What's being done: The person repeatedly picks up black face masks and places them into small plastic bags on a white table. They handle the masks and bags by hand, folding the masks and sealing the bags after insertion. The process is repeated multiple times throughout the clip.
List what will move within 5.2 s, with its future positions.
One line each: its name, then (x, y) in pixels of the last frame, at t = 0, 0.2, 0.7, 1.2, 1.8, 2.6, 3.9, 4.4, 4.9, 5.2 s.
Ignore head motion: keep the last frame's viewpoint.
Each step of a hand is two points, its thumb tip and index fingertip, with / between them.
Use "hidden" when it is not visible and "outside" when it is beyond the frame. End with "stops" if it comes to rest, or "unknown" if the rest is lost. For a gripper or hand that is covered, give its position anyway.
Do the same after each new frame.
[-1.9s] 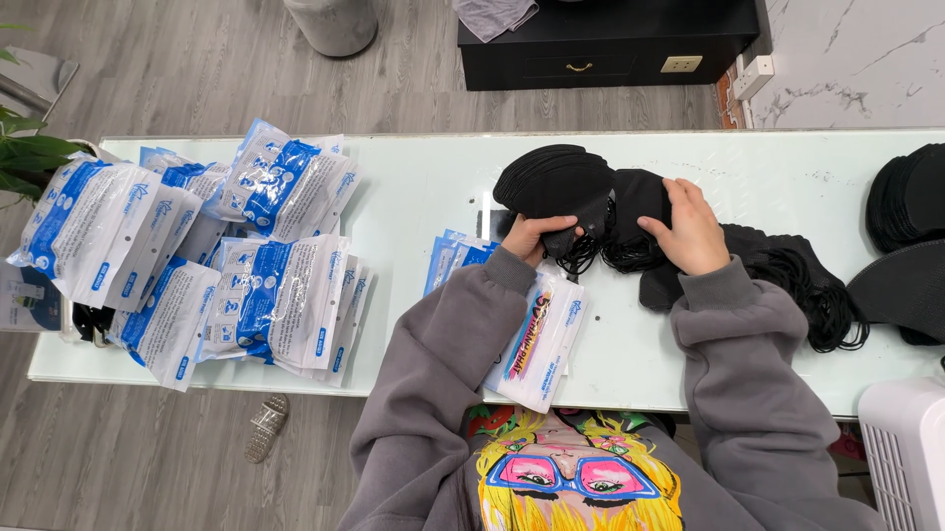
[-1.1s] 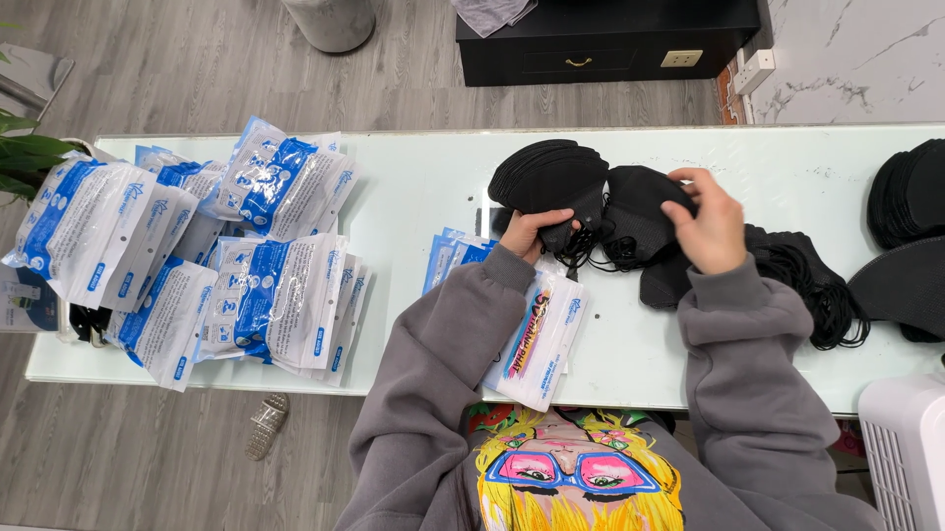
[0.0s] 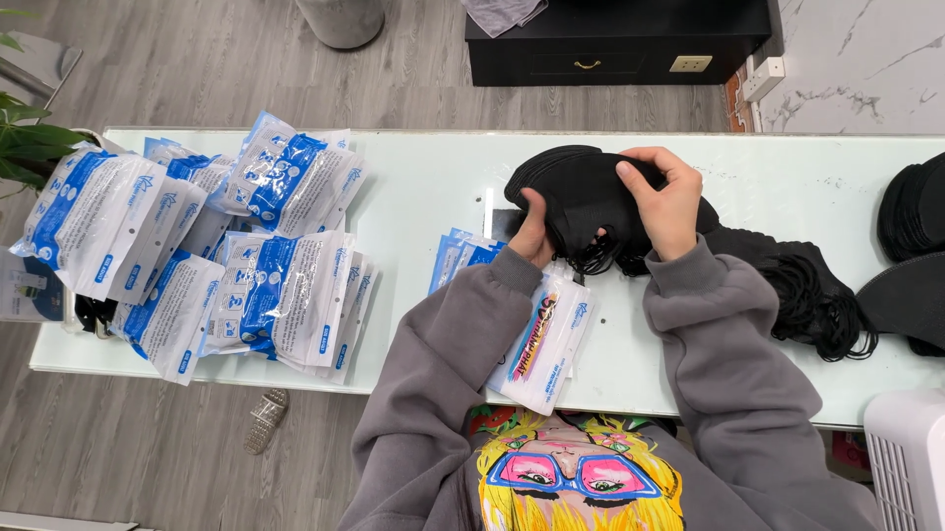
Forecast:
stack of black face masks: (558, 192) (565, 193) (555, 184) (536, 202) (550, 204) (557, 202) (558, 208) (553, 207) (557, 201) (558, 193)
left hand: (525, 180)/(588, 178) (584, 206)/(588, 189) (573, 193)/(550, 174) (492, 164)/(507, 150) (539, 189)/(539, 172) (569, 206)/(551, 164) (573, 210)/(556, 170) (581, 215)/(549, 165) (580, 215)/(542, 159) (561, 196)/(539, 173)
right hand: (619, 161)/(622, 154) (610, 166)/(616, 147) (570, 188)/(574, 179) (550, 210)/(554, 188) (556, 211)/(568, 179) (550, 226)/(576, 163) (561, 216)/(569, 189) (548, 225)/(557, 189) (560, 219)/(584, 187) (564, 201)/(576, 178)

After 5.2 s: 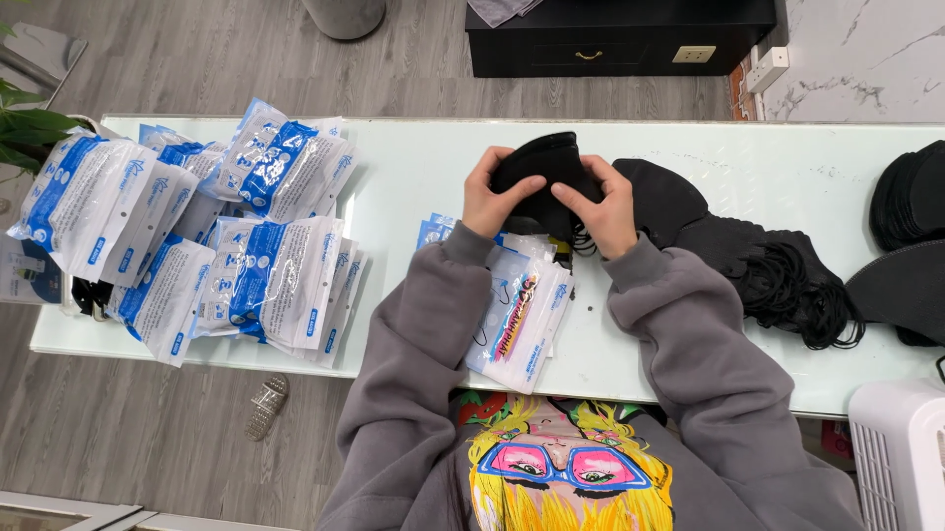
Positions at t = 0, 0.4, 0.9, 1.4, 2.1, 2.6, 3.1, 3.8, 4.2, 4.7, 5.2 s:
stack of black face masks: (543, 177) (554, 177) (565, 170) (564, 170) (563, 170) (563, 170) (565, 172) (565, 174) (591, 166) (582, 161) (556, 175)
blue and white plastic mask bag: (517, 313) (517, 313) (482, 299) (481, 301) (492, 294) (493, 289) (474, 187) (462, 208) (516, 182) (461, 176) (455, 194)
left hand: (547, 180)/(525, 157) (541, 200)/(510, 158) (534, 330)/(532, 296) (536, 324)/(530, 298) (541, 338)/(539, 318) (529, 339)/(531, 330) (464, 216)/(476, 212) (496, 212)/(523, 182) (456, 164)/(471, 161) (484, 201)/(487, 202) (504, 198)/(499, 201)
right hand: (549, 185)/(561, 162) (549, 185)/(559, 153) (569, 165)/(608, 151) (568, 165)/(607, 150) (568, 167)/(605, 150) (568, 169)/(605, 151) (570, 171)/(605, 154) (567, 172)/(606, 153) (581, 171)/(618, 156) (580, 159)/(621, 148) (558, 178)/(594, 161)

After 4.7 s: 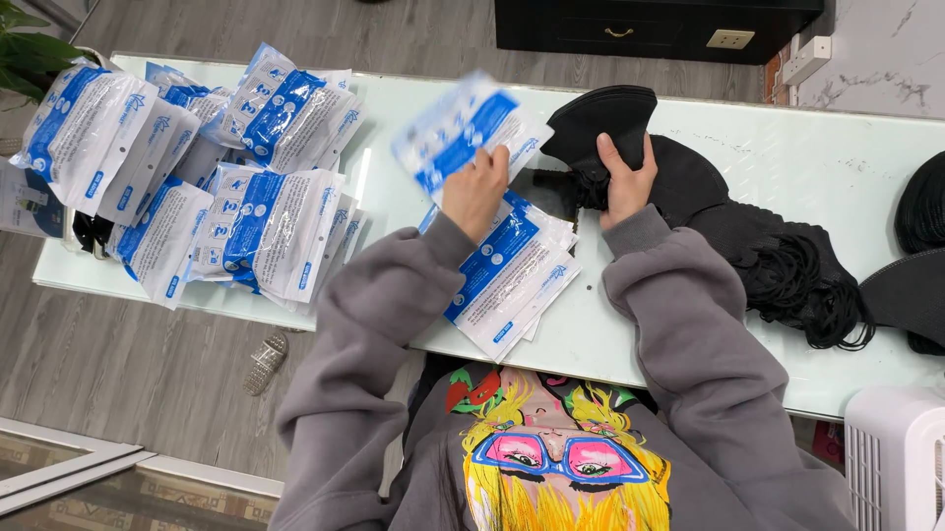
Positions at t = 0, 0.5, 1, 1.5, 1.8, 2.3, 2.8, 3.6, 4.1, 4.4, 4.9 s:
stack of black face masks: (598, 133) (569, 145) (575, 151) (578, 147) (577, 152) (559, 171) (564, 172) hidden hidden hidden hidden
blue and white plastic mask bag: (470, 136) (462, 157) (491, 144) (477, 133) (483, 138) (481, 153) (523, 147) (626, 228) (607, 189) (594, 206) (583, 203)
left hand: (491, 166)/(495, 167) (513, 166)/(507, 169) (532, 147)/(528, 154) (527, 142)/(523, 153) (542, 147)/(537, 156) (539, 139)/(539, 133) (594, 188)/(600, 166) (654, 224)/(664, 199) (557, 157)/(572, 153) (546, 164)/(562, 161) (555, 173)/(562, 172)
right hand: (595, 129)/(641, 122) (571, 147)/(611, 134) (564, 152)/(594, 131) (573, 149)/(621, 136) (558, 154)/(586, 132) (544, 170)/(544, 157) (575, 181)/(572, 166) (618, 230)/(608, 212) (628, 224)/(625, 183) (606, 219)/(607, 214) (615, 211)/(609, 210)

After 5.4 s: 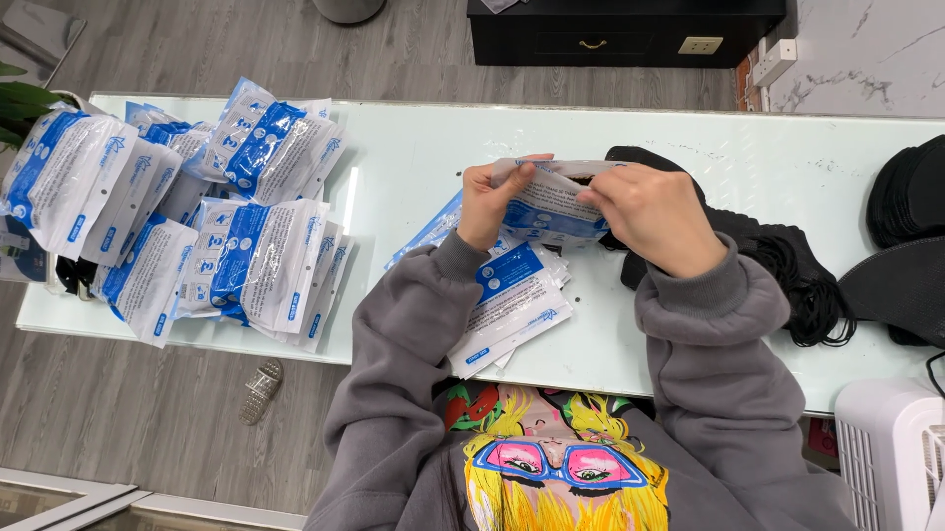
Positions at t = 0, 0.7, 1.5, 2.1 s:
left hand: (539, 160)/(547, 163) (505, 163)/(511, 160) (538, 189)/(536, 182) (531, 181)/(534, 168)
right hand: (584, 190)/(596, 198) (595, 166)/(598, 167) (577, 172)/(582, 182) (592, 167)/(584, 183)

